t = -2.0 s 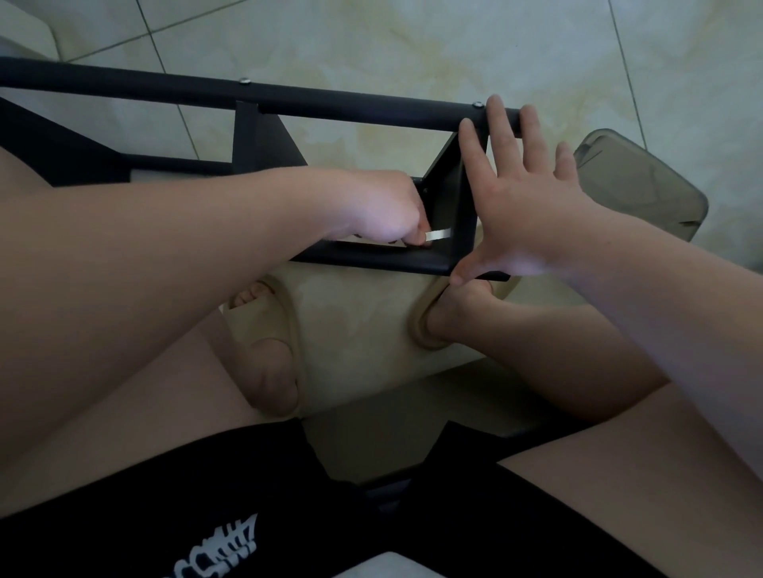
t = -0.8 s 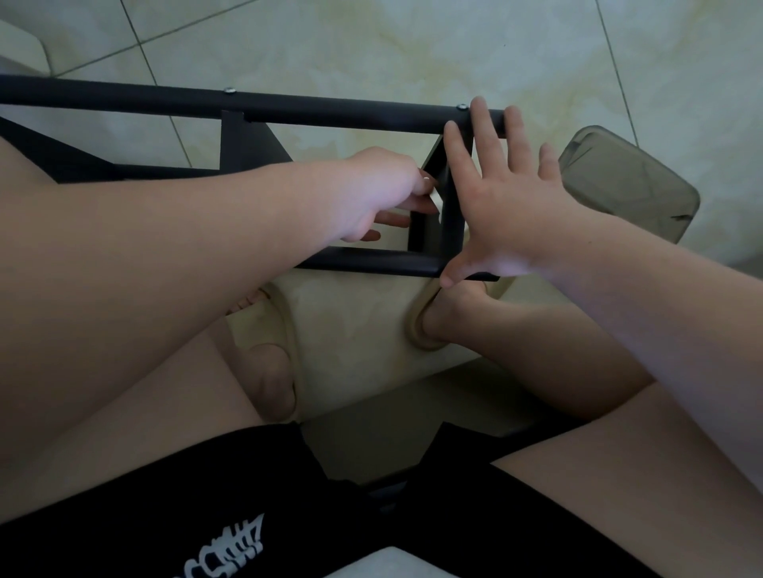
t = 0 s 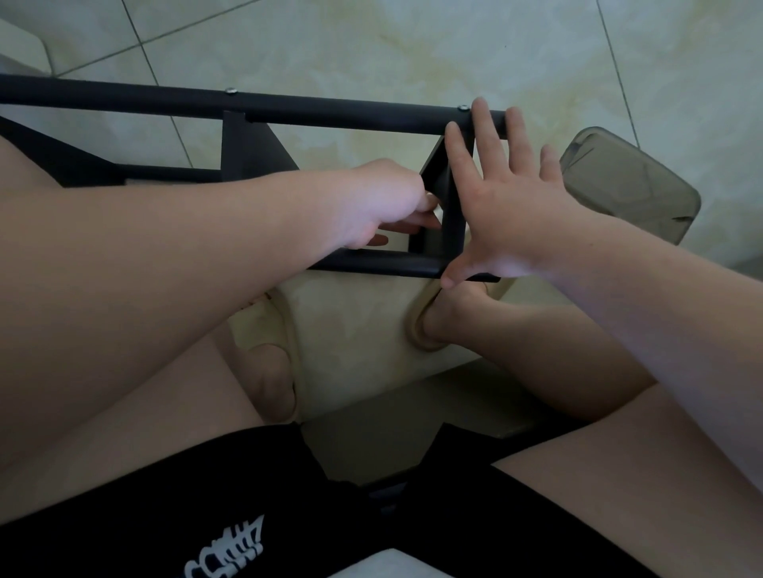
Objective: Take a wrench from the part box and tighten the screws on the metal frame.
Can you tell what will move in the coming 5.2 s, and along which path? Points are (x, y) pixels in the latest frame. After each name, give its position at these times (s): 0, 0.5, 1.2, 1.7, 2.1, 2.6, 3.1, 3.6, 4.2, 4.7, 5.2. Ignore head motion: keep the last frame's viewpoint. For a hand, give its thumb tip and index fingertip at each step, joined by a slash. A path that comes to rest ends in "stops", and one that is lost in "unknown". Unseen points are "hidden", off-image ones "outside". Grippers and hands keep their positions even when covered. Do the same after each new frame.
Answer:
small silver wrench: (438, 211) (434, 216) (427, 225) (424, 240) (422, 232) (435, 215) (438, 198) (438, 202) (437, 213) (433, 217) (426, 227)
left hand: (431, 198)/(437, 208) (424, 204)/(425, 209) (411, 220)/(425, 225) (407, 241)/(413, 249) (405, 224)/(423, 226) (427, 197)/(437, 197) (426, 183)/(440, 187) (432, 188)/(438, 193) (429, 198)/(434, 212) (421, 203)/(423, 211) (410, 217)/(421, 227)

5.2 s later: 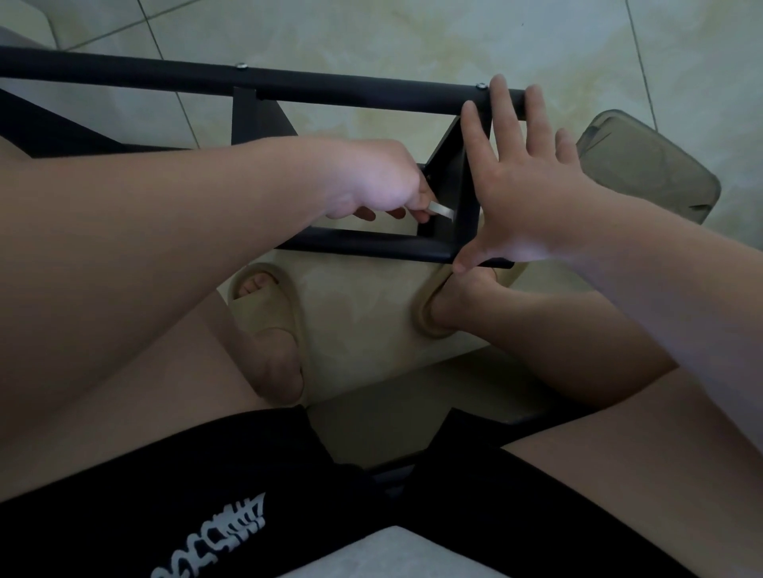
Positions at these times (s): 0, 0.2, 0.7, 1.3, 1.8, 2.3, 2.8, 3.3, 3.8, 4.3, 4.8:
small silver wrench: (439, 210) (435, 216) (430, 219) (446, 197) (452, 180) (452, 180) (451, 194) (449, 197) (442, 206) (438, 220) (403, 182)
black metal frame: (254, 162) (253, 162) (253, 161) (253, 160) (255, 159) (254, 159) (253, 159) (254, 159) (252, 159) (252, 159) (239, 178)
left hand: (423, 200)/(434, 210) (419, 210)/(432, 222) (411, 214)/(428, 218) (446, 177)/(445, 180) (447, 168)/(457, 168) (445, 167)/(452, 170) (445, 184)/(452, 189) (443, 187)/(441, 193) (428, 203)/(428, 201) (419, 222)/(432, 222) (361, 164)/(367, 175)
right hand: (444, 269)/(470, 97) (444, 270)/(470, 96) (443, 270)/(468, 96) (445, 270)/(470, 96) (445, 268)/(469, 97) (445, 268)/(471, 95) (444, 268)/(470, 96) (445, 268)/(471, 95) (445, 270)/(469, 96) (446, 267)/(469, 98) (425, 194)/(458, 72)

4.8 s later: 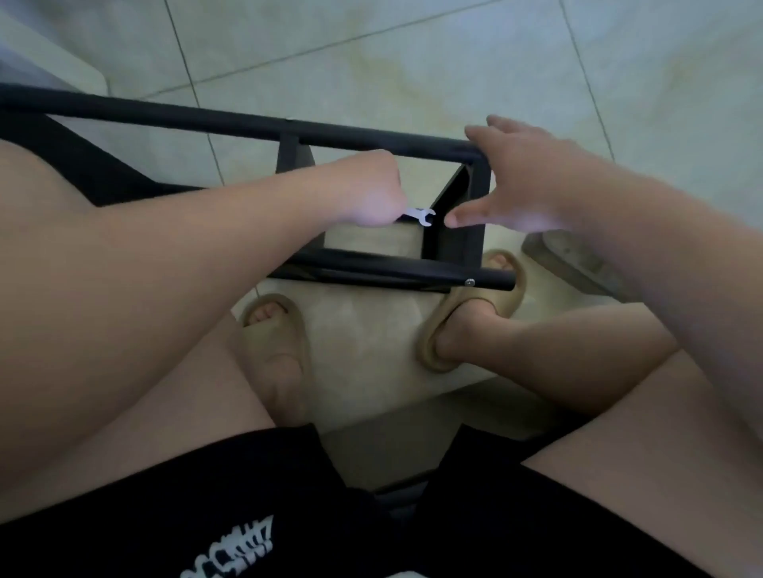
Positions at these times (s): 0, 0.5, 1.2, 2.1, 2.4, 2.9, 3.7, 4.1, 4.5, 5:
small silver wrench: (417, 216) (287, 208) (372, 215) (376, 227) (377, 227) (388, 209) (392, 192) (394, 198) (395, 204) (396, 205)
black metal frame: (280, 205) (238, 213) (347, 206) (352, 208) (361, 195) (357, 191) (353, 191) stops
left hand: (384, 199)/(386, 210) (244, 221)/(253, 233) (344, 213)/(353, 217) (339, 226)/(353, 230) (347, 219)/(354, 231) (374, 212)/(385, 211) (389, 169)/(388, 176) (391, 181)/(391, 182) (391, 201)/(398, 197) (393, 197)/(399, 199)
right hand: (440, 223)/(466, 131) (358, 279)/(351, 245) (430, 241)/(439, 201) (406, 266)/(402, 135) (407, 260)/(396, 131) (403, 257)/(394, 143) (400, 259)/(394, 146) stops

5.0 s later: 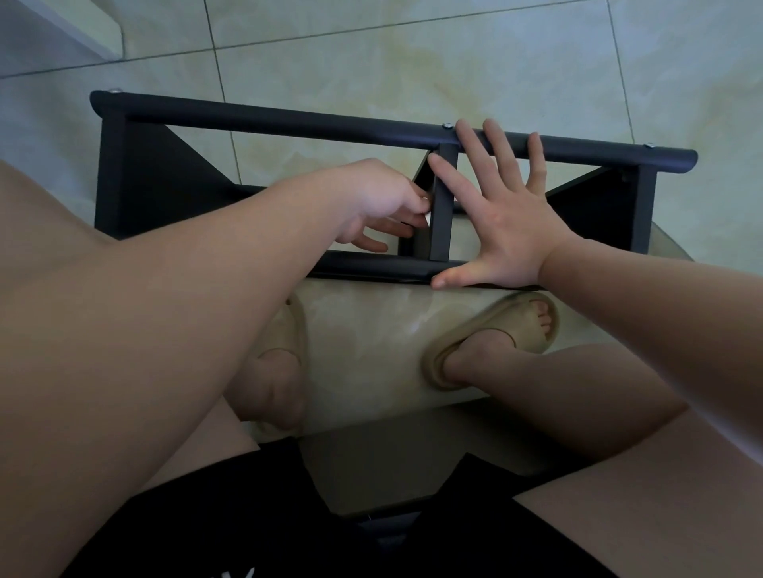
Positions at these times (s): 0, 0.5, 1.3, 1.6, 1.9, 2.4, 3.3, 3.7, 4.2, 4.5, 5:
small silver wrench: (427, 214) (425, 219) (418, 228) (415, 231) (412, 235) (410, 244) (421, 225) (423, 208) (424, 215) (423, 219) (419, 224)
left hand: (425, 205)/(431, 208) (423, 208)/(424, 217) (407, 216)/(409, 223) (402, 218)/(405, 227) (395, 225)/(397, 237) (388, 244)/(389, 249) (412, 211)/(417, 211) (418, 194)/(421, 200) (419, 204)/(422, 210) (418, 207)/(424, 213) (412, 214)/(416, 220)

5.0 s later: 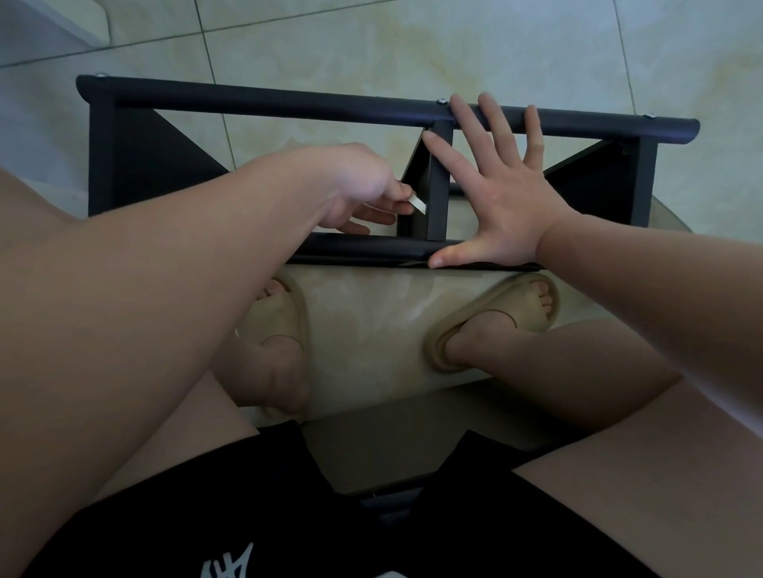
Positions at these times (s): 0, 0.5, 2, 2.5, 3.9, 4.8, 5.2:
small silver wrench: (416, 204) (412, 213) (419, 189) (420, 183) (416, 205) (412, 224) (406, 218)
left hand: (408, 194)/(413, 200) (396, 208)/(401, 214) (411, 177)/(423, 181) (412, 170)/(425, 178) (408, 194)/(415, 201) (399, 226)/(403, 231) (392, 217)/(400, 223)

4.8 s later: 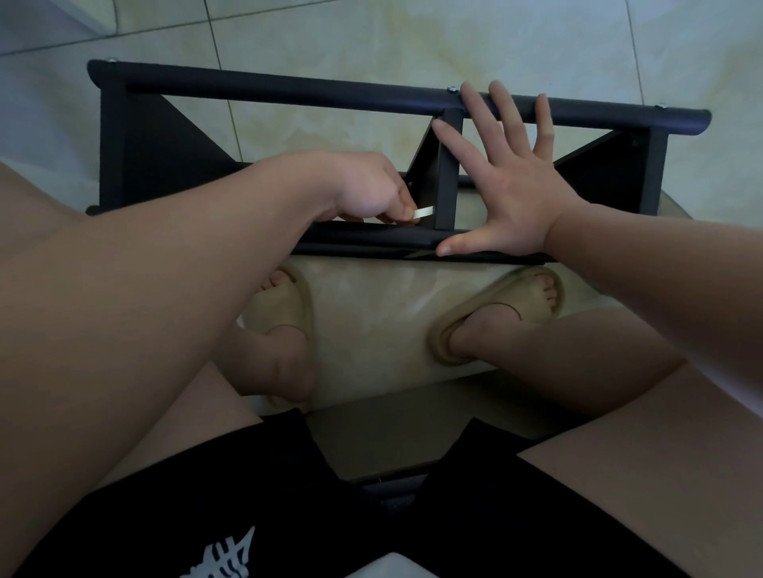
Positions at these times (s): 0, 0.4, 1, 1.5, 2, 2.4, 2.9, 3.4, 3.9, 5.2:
small silver wrench: (421, 213) (415, 208) (422, 196) (431, 178) (429, 181) (428, 189) (424, 195) (421, 204) (420, 214) (395, 18)
black metal frame: (389, 170) (388, 170) (390, 170) (390, 171) (391, 170) (390, 171) (389, 170) (389, 170) (390, 171) (378, 123)
left hand: (408, 215)/(412, 220) (401, 207)/(409, 212) (421, 181)/(421, 178) (421, 165)/(433, 173) (418, 171)/(429, 177) (417, 181)/(428, 188) (411, 186)/(420, 193) (402, 201)/(416, 208) (403, 216)/(414, 219) (354, 18)/(365, 18)
right hand: (429, 244)/(439, 120) (428, 245)/(439, 121) (430, 244)/(439, 121) (430, 245)/(440, 122) (429, 244)/(439, 121) (430, 244)/(440, 121) (430, 244)/(439, 120) (428, 243)/(438, 121) (430, 246)/(438, 123) (494, 66)/(497, 63)

